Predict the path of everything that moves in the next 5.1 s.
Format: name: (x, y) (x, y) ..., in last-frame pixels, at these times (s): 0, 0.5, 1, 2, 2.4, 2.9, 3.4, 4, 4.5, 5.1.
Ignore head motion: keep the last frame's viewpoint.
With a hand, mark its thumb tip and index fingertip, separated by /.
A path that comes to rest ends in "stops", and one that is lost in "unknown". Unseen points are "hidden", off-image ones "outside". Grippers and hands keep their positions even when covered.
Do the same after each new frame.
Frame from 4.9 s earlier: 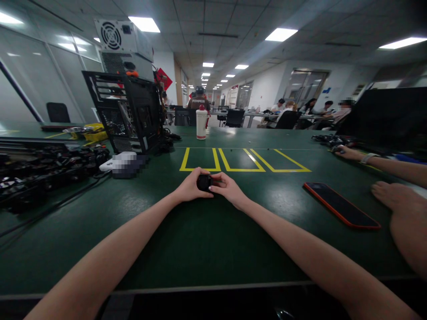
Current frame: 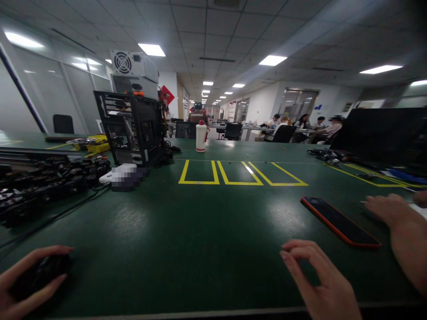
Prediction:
black computer mouse: hidden hidden (96, 247) (206, 190) stops

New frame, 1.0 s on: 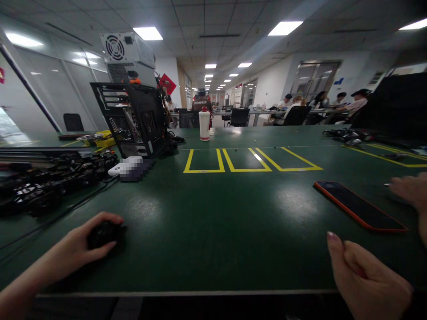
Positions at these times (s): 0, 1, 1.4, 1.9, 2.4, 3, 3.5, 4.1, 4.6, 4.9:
black computer mouse: (105, 234) (210, 178) stops
left hand: (127, 233)/(133, 218) (217, 186)/(214, 170) (218, 186)/(216, 168) stops
right hand: (329, 242)/(356, 278) (213, 178)/(213, 178) (216, 180)/(217, 173) (216, 182)/(216, 173) (217, 180)/(215, 171) (216, 181)/(214, 171) (215, 183)/(215, 173) (215, 180)/(215, 173) stops

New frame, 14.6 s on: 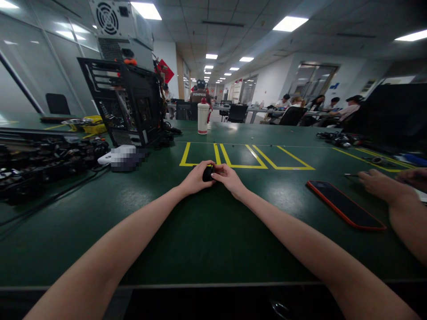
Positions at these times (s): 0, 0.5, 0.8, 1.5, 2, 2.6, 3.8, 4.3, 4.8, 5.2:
right hand: (212, 175)/(213, 168) (212, 173)/(213, 168) (212, 175)/(214, 168) (213, 173)/(214, 168) (212, 175)/(214, 168) (213, 172)/(214, 168) (215, 175)/(214, 166) (206, 140)/(204, 139) unknown

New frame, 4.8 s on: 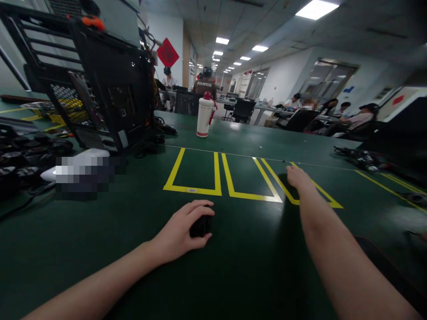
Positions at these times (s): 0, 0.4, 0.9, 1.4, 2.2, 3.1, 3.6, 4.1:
black computer mouse: (201, 225) (203, 225) (199, 240) (194, 253) (190, 251) outside hidden hidden
left hand: (208, 237)/(216, 215) (210, 235)/(216, 212) (207, 254)/(214, 232) (203, 273)/(207, 235) (201, 269)/(203, 228) outside unknown

